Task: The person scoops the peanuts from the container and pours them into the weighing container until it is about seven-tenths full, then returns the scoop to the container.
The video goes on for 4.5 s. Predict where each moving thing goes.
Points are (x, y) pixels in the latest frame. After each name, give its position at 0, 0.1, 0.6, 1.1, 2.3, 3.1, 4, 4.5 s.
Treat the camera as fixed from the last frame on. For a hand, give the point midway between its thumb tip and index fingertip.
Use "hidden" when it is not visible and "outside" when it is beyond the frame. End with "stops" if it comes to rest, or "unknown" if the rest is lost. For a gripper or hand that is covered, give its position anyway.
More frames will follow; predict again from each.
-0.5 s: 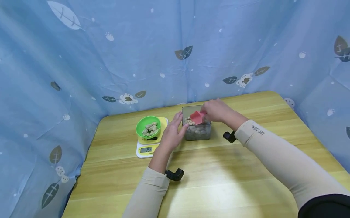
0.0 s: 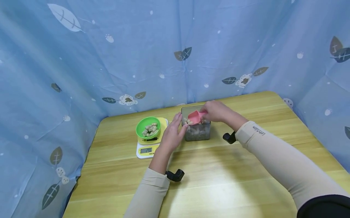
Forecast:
pink plastic scoop: (194, 117) (193, 117) (192, 114) (197, 111) (160, 113) (155, 120) (167, 112) (191, 109)
scoopful of peanuts: (189, 122) (187, 121) (186, 117) (190, 114) (153, 116) (150, 126) stops
right hand: (200, 119) (199, 119) (197, 114) (204, 111) (166, 114) (161, 118) (172, 112) (197, 110)

